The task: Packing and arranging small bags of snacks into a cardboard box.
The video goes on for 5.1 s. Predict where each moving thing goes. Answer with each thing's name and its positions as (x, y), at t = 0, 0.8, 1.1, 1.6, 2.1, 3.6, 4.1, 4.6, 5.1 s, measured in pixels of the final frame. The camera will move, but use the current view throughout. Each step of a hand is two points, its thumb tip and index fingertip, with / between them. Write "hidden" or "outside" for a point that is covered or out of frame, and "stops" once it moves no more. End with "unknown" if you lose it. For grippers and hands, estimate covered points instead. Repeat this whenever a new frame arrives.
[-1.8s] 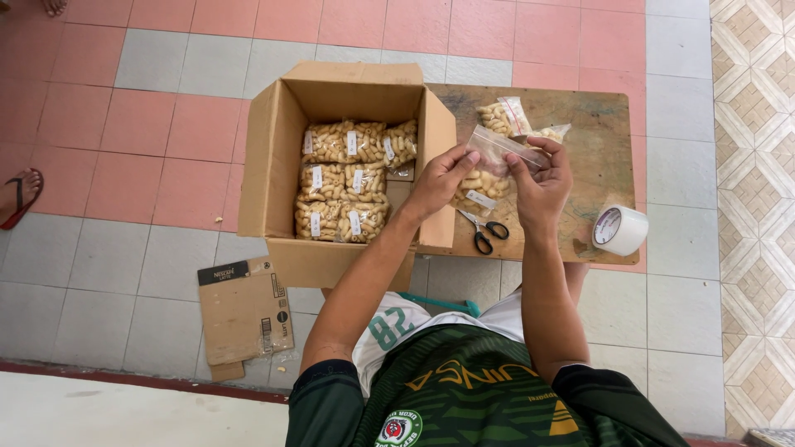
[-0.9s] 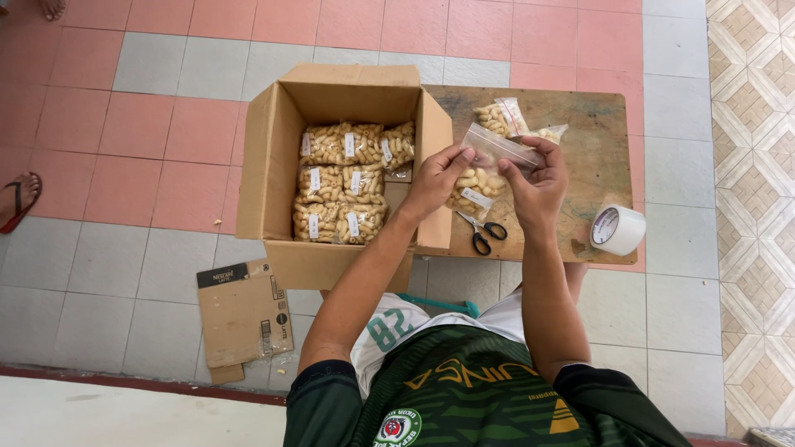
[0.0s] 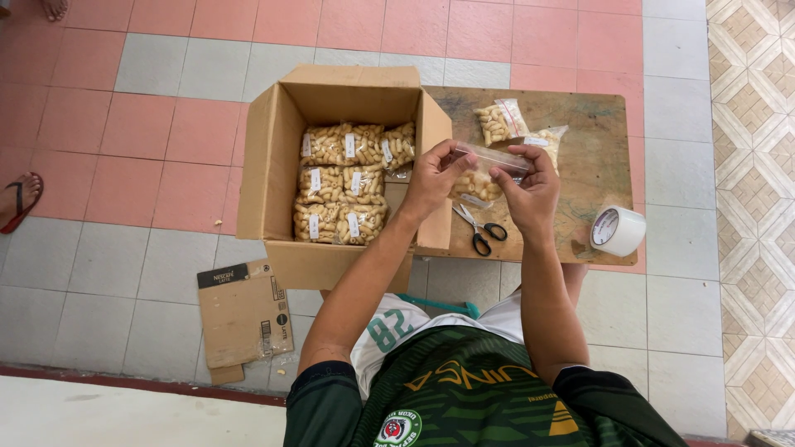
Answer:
small labeled snack bag: (482, 175) (481, 178) (480, 177) (480, 177) (480, 179) (479, 174) (495, 177) (496, 176) (476, 195)
left hand: (478, 160)/(477, 154) (468, 152)/(480, 156) (468, 151)/(478, 152) (465, 153)/(478, 156) (465, 151)/(482, 156) (462, 149)/(476, 147) (489, 183)/(487, 144) (486, 174)/(488, 170) (475, 158)/(480, 167)
right hand: (493, 168)/(516, 146) (510, 157)/(509, 152) (508, 159)/(505, 154) (506, 161)/(506, 156) (502, 162)/(510, 159) (515, 151)/(509, 164) (547, 148)/(533, 155) (536, 150)/(569, 137) (465, 195)/(478, 154)

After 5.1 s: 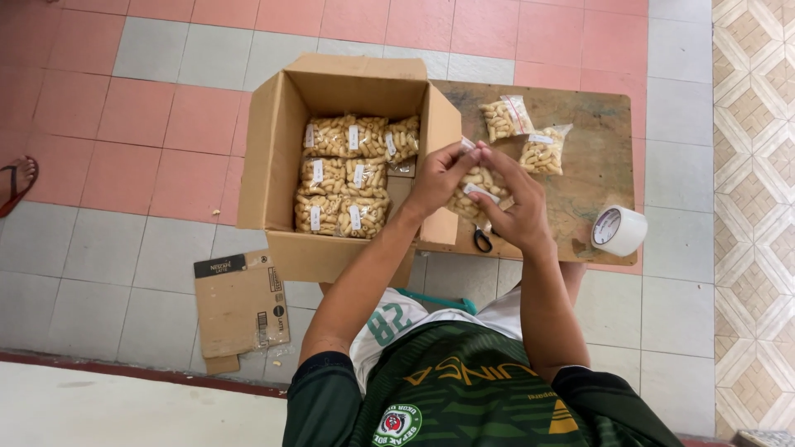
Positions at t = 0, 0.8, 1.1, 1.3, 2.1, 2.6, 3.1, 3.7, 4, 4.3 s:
small labeled snack bag: (481, 191) (464, 153) (413, 148) (372, 152) (344, 140) (404, 175) (394, 181) (387, 184) (385, 182) (395, 177)
left hand: (481, 154)/(486, 164) (442, 154)/(442, 122) (410, 176)/(376, 126) (364, 188)/(333, 143) (304, 190)/(297, 179) (312, 189)/(306, 182) (311, 190)/(307, 183) (316, 191)/(307, 182) stops
right hand: (470, 191)/(485, 150) (450, 174)/(508, 121) (417, 166)/(437, 109) (379, 172)/(392, 103) (347, 140)/(343, 106) (401, 173)/(408, 165) (385, 175)/(388, 158) (388, 169)/(388, 167) (398, 182)/(387, 165) (418, 188)/(400, 165)

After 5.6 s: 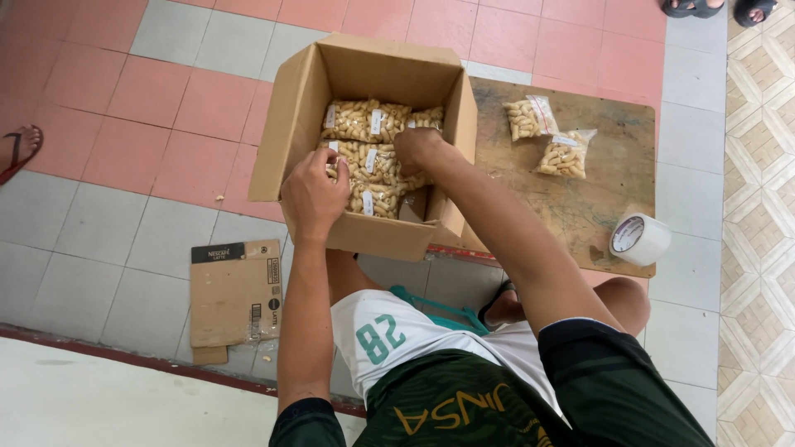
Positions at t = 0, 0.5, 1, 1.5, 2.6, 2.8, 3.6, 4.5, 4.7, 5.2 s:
small labeled snack bag: (565, 154) (565, 154) (565, 154) (565, 154) (568, 153) (572, 156) (578, 160) (571, 158) (555, 152) (540, 152)
left hand: (343, 161)/(337, 161) (342, 162)/(338, 163) (345, 163)/(340, 163) (345, 164)/(342, 167) (348, 161)/(341, 160) (360, 161)/(353, 151) (508, 168)/(502, 165) (520, 142)/(517, 132) (540, 127)/(525, 114) (539, 137)/(525, 134)
right hand: (401, 175)/(407, 154) (404, 166)/(407, 157) (381, 151)/(389, 137) (539, 81)/(542, 90) (540, 165)/(588, 146) (544, 167)/(592, 149) (548, 170)/(599, 153) (554, 170)/(601, 156) (537, 175)/(589, 150) (526, 178)/(570, 148)

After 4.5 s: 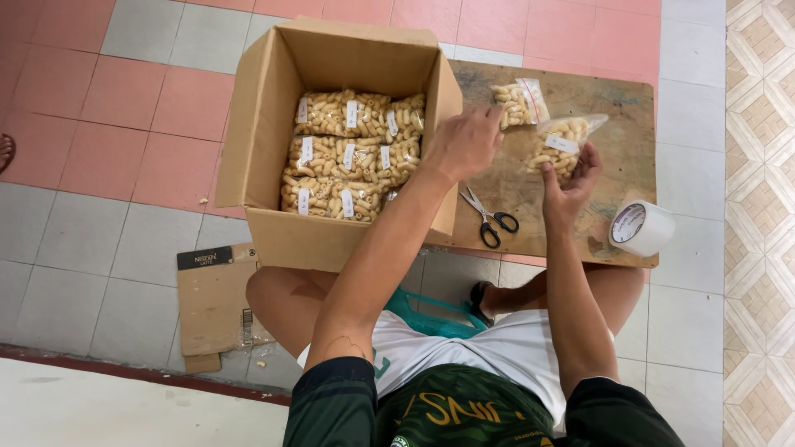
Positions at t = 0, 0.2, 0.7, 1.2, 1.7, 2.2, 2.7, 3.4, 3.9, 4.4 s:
small labeled snack bag: (559, 148) (540, 143) (523, 144) (511, 138) (511, 145) (511, 141) (521, 129) (529, 139) (468, 153) (423, 151)
left hand: (501, 134)/(498, 122) (519, 117)/(504, 102) (519, 129)/(505, 125) (497, 123)/(508, 103) (495, 129)/(504, 115) (504, 134)/(511, 106) (523, 139)/(511, 111) (533, 162)/(530, 126) (494, 170)/(474, 134) (424, 140)/(370, 102)
right hand: (540, 162)/(591, 144) (521, 170)/(576, 139) (509, 173)/(556, 138) (496, 168)/(541, 132) (512, 142)/(529, 130) (501, 141)/(522, 121) (545, 110)/(559, 111) (557, 126)/(567, 134) (466, 190)/(489, 149) (414, 193)/(455, 102)

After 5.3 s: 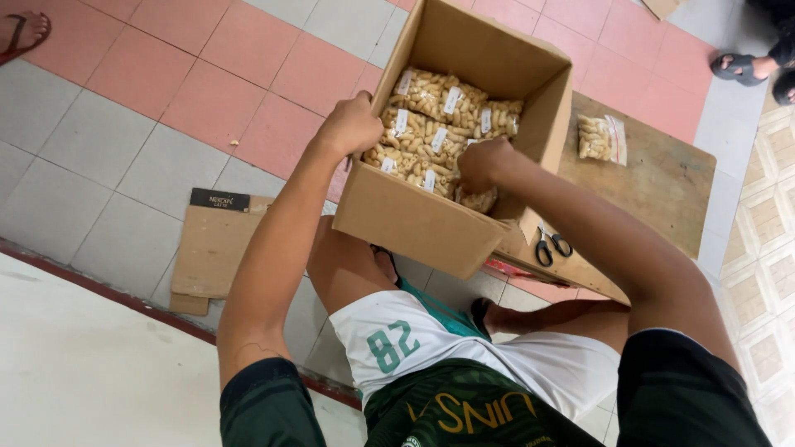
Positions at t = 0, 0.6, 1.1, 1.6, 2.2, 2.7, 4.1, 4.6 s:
open cardboard box: (453, 137) (427, 145) (309, 138) (219, 156) (223, 143) (227, 142) (211, 143) (211, 135)
small labeled snack bag: (475, 150) (460, 156) (361, 135) (273, 145) (265, 131) (257, 122) (244, 124) (242, 117)
small labeled snack bag: (476, 194) (458, 207) (376, 184) (299, 185) (289, 165) (281, 152) (267, 147) (268, 145)
left hand: (380, 131)/(375, 114) (351, 145)/(352, 132) (221, 168)/(223, 157) (141, 201)/(148, 191) (152, 178)/(150, 167) (164, 171)/(158, 160) (168, 180)/(143, 153) (146, 173)/(121, 143)
right hand: (465, 193)/(472, 180) (475, 199)/(478, 183) (378, 116)/(388, 54) (307, 152)/(286, 93) (292, 132)/(275, 84) (279, 117)/(261, 81) (262, 107)/(225, 71) (275, 103)/(229, 57)

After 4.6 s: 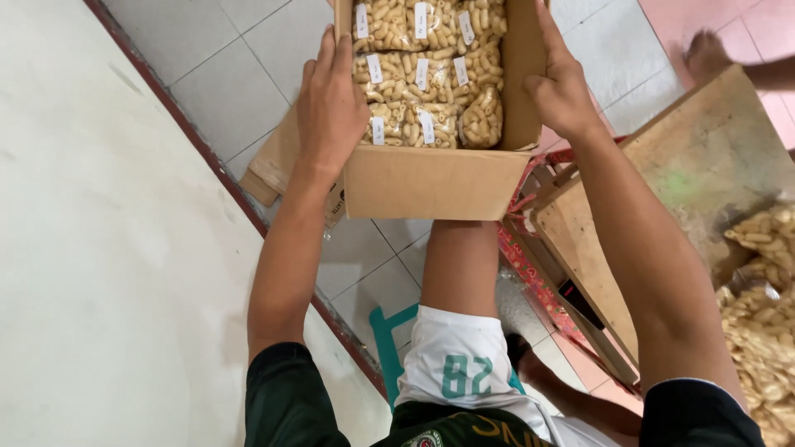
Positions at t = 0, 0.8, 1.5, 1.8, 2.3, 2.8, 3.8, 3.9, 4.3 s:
open cardboard box: (437, 77) (702, 219) (712, 254) (705, 245) (713, 236) (754, 267) stops
small labeled snack bag: (477, 70) (748, 211) (741, 281) (757, 294) (770, 303) hidden hidden hidden hidden
small labeled snack bag: (481, 118) (709, 272) (696, 313) (709, 323) (714, 329) hidden hidden hidden hidden
left hand: (346, 82)/(343, 34) (599, 158)/(700, 96) (676, 201)/(733, 173) (681, 200)/(738, 172) (695, 197)/(754, 175) outside outside outside outside
right hand: (537, 83)/outside outside outside outside outside outside unknown

